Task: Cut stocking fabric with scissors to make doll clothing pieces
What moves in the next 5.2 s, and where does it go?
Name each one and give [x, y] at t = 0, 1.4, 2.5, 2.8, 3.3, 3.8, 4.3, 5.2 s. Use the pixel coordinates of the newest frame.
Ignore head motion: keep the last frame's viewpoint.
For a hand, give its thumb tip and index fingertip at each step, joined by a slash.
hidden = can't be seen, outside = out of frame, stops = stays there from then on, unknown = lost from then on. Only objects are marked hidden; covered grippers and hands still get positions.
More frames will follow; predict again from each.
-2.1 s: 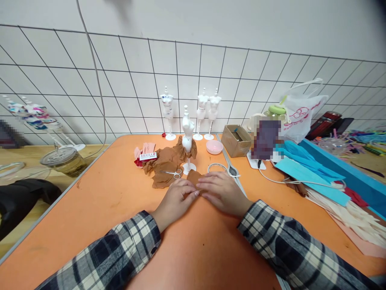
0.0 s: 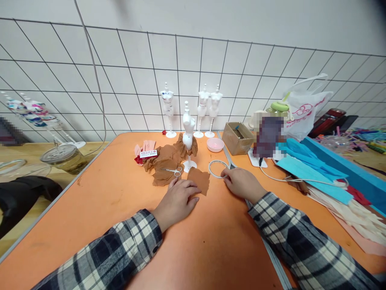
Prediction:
small brown fabric piece: [200, 181] [200, 184] [200, 186] [200, 187] [201, 188] [201, 190] [201, 192] [201, 195]
left hand: [196, 197]/[202, 194] [200, 198]/[192, 199] [199, 198]/[198, 202] [199, 198]/[197, 201] stops
right hand: [227, 178]/[224, 178] [209, 197]/[208, 198] [206, 196]/[206, 200] [205, 195]/[206, 199] stops

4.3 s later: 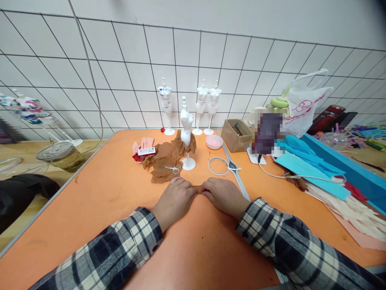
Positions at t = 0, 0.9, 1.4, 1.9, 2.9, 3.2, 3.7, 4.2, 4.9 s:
small brown fabric piece: [199, 189] [199, 192] [200, 192] [199, 185] [199, 182] [200, 182] [195, 176] [200, 178] [202, 178]
thin white tape roll: [218, 166] [218, 166] [218, 166] [218, 167] [211, 166] stops
left hand: [196, 193]/[196, 195] [195, 192]/[195, 195] [199, 193]/[198, 196] [191, 187]/[193, 192] [191, 188]/[193, 191] [190, 188]/[193, 191] [190, 182]/[190, 185] [195, 184]/[195, 187] [197, 186]/[199, 190]
right hand: [205, 192]/[205, 193] [204, 191]/[205, 194] [203, 192]/[205, 194] [224, 165]/[223, 155] [222, 170]/[223, 176] [219, 172]/[224, 176] [212, 182]/[212, 182] [197, 186]/[201, 191] [198, 184]/[201, 189]

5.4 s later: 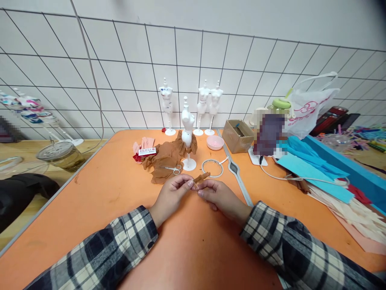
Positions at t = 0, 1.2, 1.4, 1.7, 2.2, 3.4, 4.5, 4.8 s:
small brown fabric piece: [200, 179] [201, 181] [200, 176] [207, 195] [207, 212] [202, 180] [200, 183] [198, 183]
left hand: [194, 183]/[195, 187] [194, 190]/[193, 194] [195, 184]/[195, 187] [193, 195]/[199, 197] [197, 210]/[198, 214] [201, 187]/[200, 195] [199, 188]/[195, 178] [200, 185]/[198, 185]
right hand: [198, 192]/[198, 191] [202, 194]/[201, 197] [202, 188]/[201, 192] [203, 194]/[202, 196] [206, 205]/[205, 207] [199, 190]/[200, 186] [207, 182]/[205, 183] [204, 182]/[203, 183]

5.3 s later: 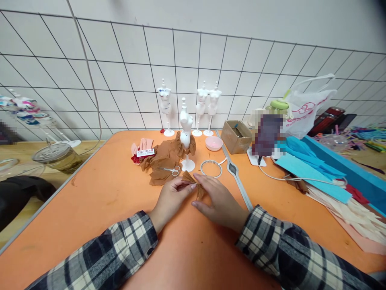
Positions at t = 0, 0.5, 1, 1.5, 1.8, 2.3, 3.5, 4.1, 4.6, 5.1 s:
small red and white box: [145, 152] [145, 152] [145, 152] [145, 152] [145, 152] [145, 152] [145, 152] [144, 151] [157, 160] [166, 164]
large crumpled brown fabric: [163, 164] [163, 164] [163, 164] [163, 164] [163, 164] [163, 164] [163, 164] [163, 164] [166, 163] [170, 159]
left hand: [197, 186]/[196, 185] [191, 180]/[189, 182] [192, 185]/[192, 178] [193, 196]/[202, 194] [183, 196]/[194, 196] [168, 176]/[170, 181] [170, 184]/[167, 192] [143, 155]/[138, 152] [154, 164]/[151, 158] [164, 168]/[160, 162]
right hand: [196, 198]/[194, 176] [207, 194]/[198, 180] [200, 191]/[200, 200] [200, 199]/[203, 203] [201, 202]/[197, 200] [179, 171]/[175, 171] [179, 175]/[176, 172] [170, 184]/[166, 174] [171, 185]/[170, 178] [171, 184]/[170, 178]

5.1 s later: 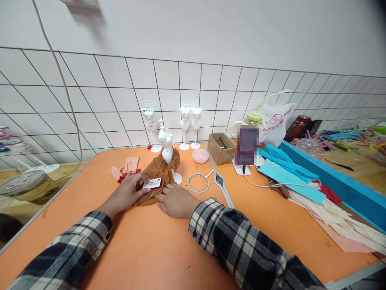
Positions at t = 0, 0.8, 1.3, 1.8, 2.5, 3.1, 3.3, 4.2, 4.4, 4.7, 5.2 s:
small brown fabric piece: hidden hidden [166, 213] [158, 210] [159, 213] [172, 211] [173, 211] [173, 216] stops
small metal scissors: hidden [182, 205] [188, 208] [188, 211] [190, 204] [180, 228] stops
left hand: [151, 188]/[146, 182] [133, 182]/[134, 172] [166, 205]/[171, 207] [163, 200]/[163, 203] [166, 201]/[165, 204] [173, 213]/[170, 217] [174, 214]/[172, 218] [175, 219]/[172, 229] [176, 220]/[174, 228] [177, 221]/[173, 232] [176, 224]/[173, 232]
right hand: [158, 205]/[157, 198] [196, 204]/[192, 207] [204, 211]/[198, 211] [201, 206]/[195, 207] [190, 208]/[187, 202] [176, 243]/[183, 229] [176, 242]/[184, 230] [178, 242]/[182, 235] [180, 240]/[181, 233] [182, 237]/[182, 233] [183, 239]/[180, 236]

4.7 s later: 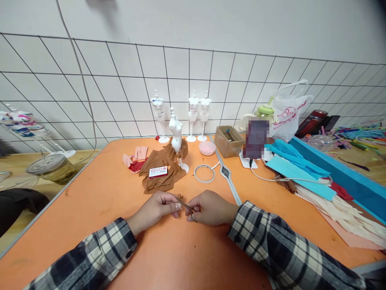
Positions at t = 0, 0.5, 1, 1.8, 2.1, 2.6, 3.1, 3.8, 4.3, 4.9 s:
small brown fabric piece: [179, 199] [179, 201] [179, 202] [179, 203] [179, 201] [182, 203] [175, 198] [166, 191] [169, 189] [172, 192]
small metal scissors: [188, 207] [187, 209] [187, 211] [188, 213] [188, 209] [189, 211] [189, 211] [200, 190] [193, 187] [193, 187]
left hand: [184, 205]/[180, 215] [183, 208]/[180, 215] [183, 210]/[180, 217] [182, 211]/[176, 217] [183, 208]/[178, 214] [185, 206]/[179, 216] [185, 207]/[182, 215] [164, 185]/[172, 181] [168, 193]/[173, 181] [174, 191]/[175, 181]
right hand: [188, 220]/[188, 217] [189, 222]/[186, 219] [189, 226]/[190, 224] [188, 229]/[189, 225] [191, 221]/[189, 222] [187, 226]/[190, 222] [190, 225]/[189, 225] [201, 200]/[200, 187] [186, 212]/[177, 212] [233, 134]/[231, 132]

